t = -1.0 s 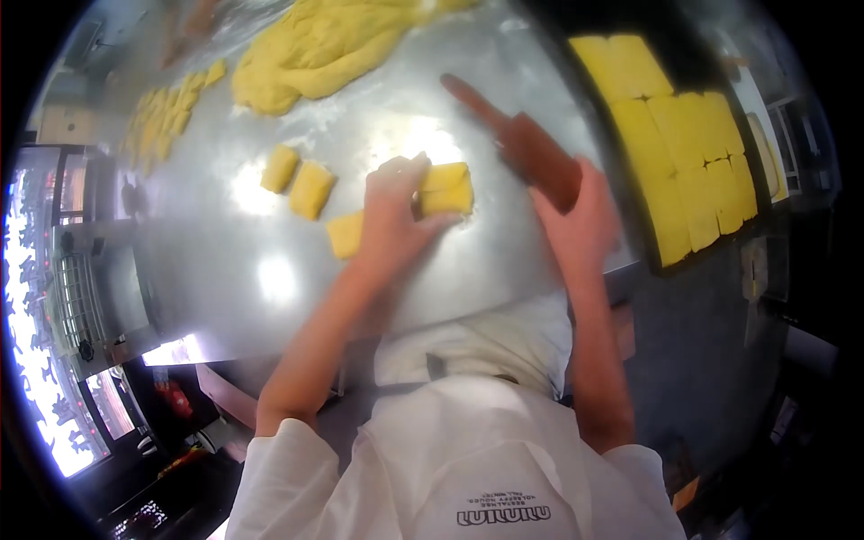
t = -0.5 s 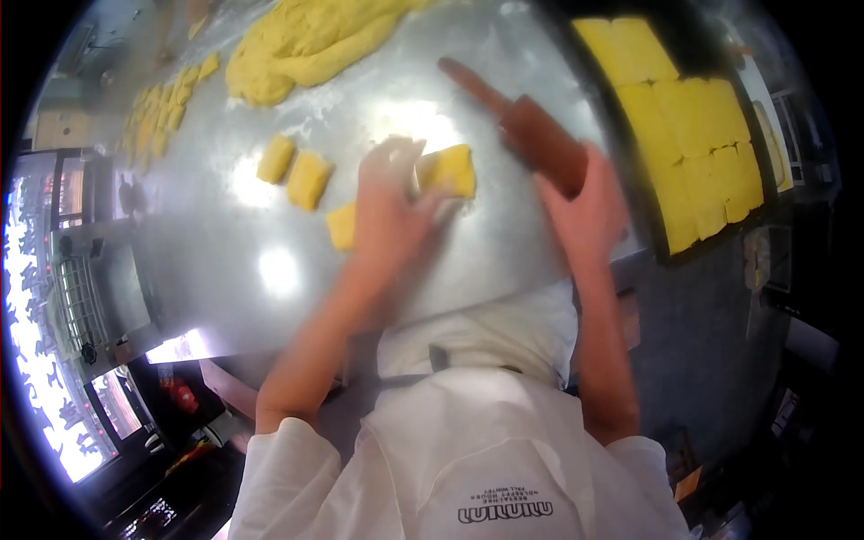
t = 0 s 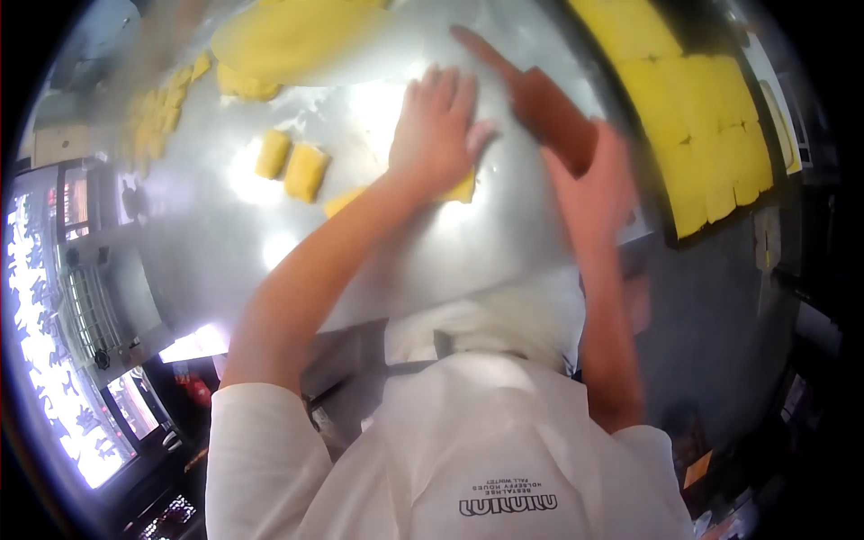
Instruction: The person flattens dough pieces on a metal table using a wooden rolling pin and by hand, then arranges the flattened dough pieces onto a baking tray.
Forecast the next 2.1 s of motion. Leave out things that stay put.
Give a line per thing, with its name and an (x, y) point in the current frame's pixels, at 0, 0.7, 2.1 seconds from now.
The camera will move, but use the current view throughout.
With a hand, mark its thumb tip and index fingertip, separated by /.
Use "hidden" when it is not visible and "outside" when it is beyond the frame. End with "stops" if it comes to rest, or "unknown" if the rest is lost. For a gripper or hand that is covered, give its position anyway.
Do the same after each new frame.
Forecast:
wooden rolling pin: (551, 116) (545, 119) (528, 124)
folded yellow dough piece: (454, 184) (450, 193) (208, 182)
left hand: (490, 121)/(470, 76) (448, 194)/(433, 172) (303, 174)/(285, 175)
right hand: (552, 152)/(595, 118) (551, 156)/(592, 117) (531, 157)/(572, 116)

